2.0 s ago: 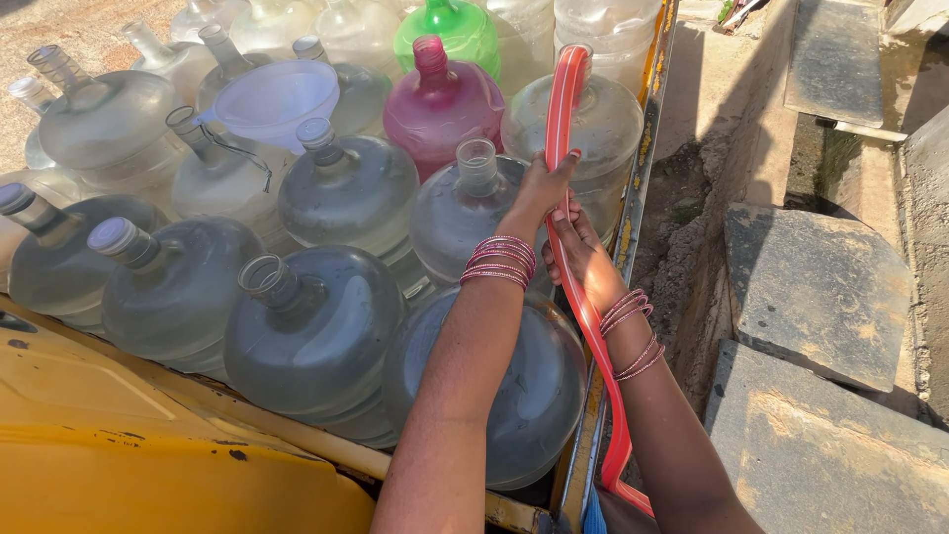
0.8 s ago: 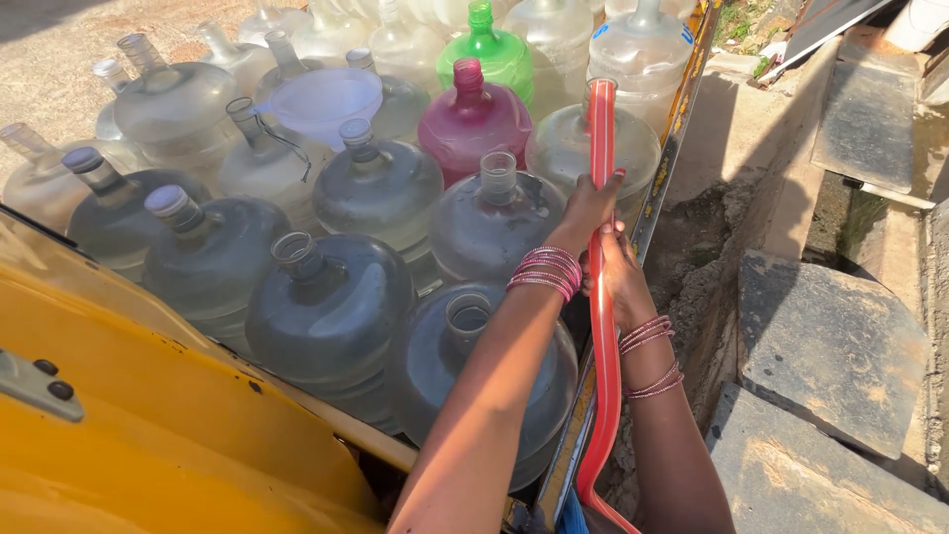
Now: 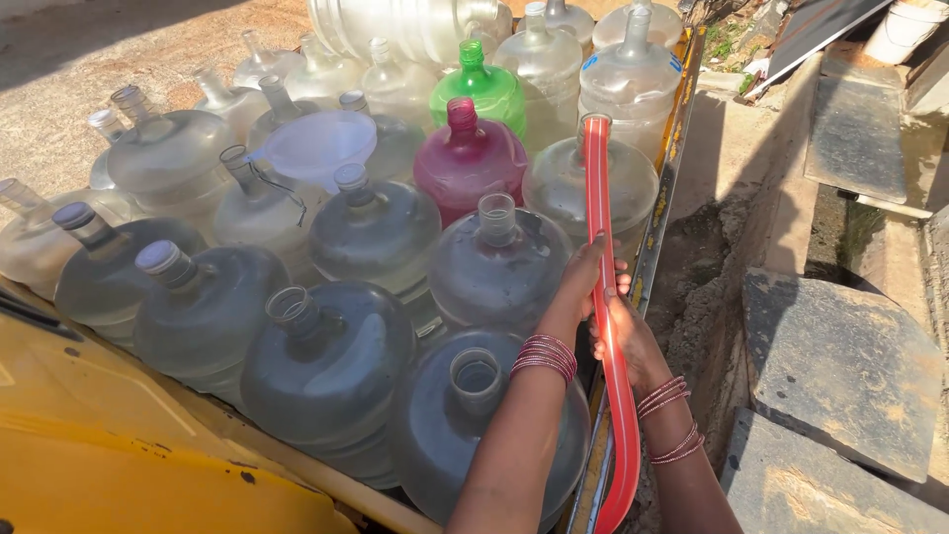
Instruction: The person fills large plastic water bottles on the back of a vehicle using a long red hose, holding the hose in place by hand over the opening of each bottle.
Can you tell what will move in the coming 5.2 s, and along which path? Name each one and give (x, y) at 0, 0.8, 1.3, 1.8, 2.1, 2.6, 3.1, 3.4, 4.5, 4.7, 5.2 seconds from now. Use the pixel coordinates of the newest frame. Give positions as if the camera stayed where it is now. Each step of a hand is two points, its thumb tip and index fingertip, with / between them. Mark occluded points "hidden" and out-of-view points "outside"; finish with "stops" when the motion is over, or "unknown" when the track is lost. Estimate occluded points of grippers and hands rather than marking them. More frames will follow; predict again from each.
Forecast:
red hose with white stripes: (608, 326) (602, 319) (598, 312) (585, 242) (581, 239) (584, 245) (587, 249) stops
left hand: (601, 232)/(616, 245) (590, 231)/(603, 245) (589, 232)/(599, 249) (592, 242)/(598, 245) (591, 238)/(600, 239) (595, 242)/(605, 247) (599, 242)/(607, 255) (602, 244)/(611, 256) (608, 253)/(610, 266) stops
right hand: (613, 288)/(591, 301) (617, 292)/(584, 311) (568, 162)/(589, 158) (564, 173)/(591, 153) (567, 177)/(588, 155) (567, 182)/(585, 160) (571, 184)/(586, 162) (577, 186)/(593, 164) (586, 190)/(598, 171) stops

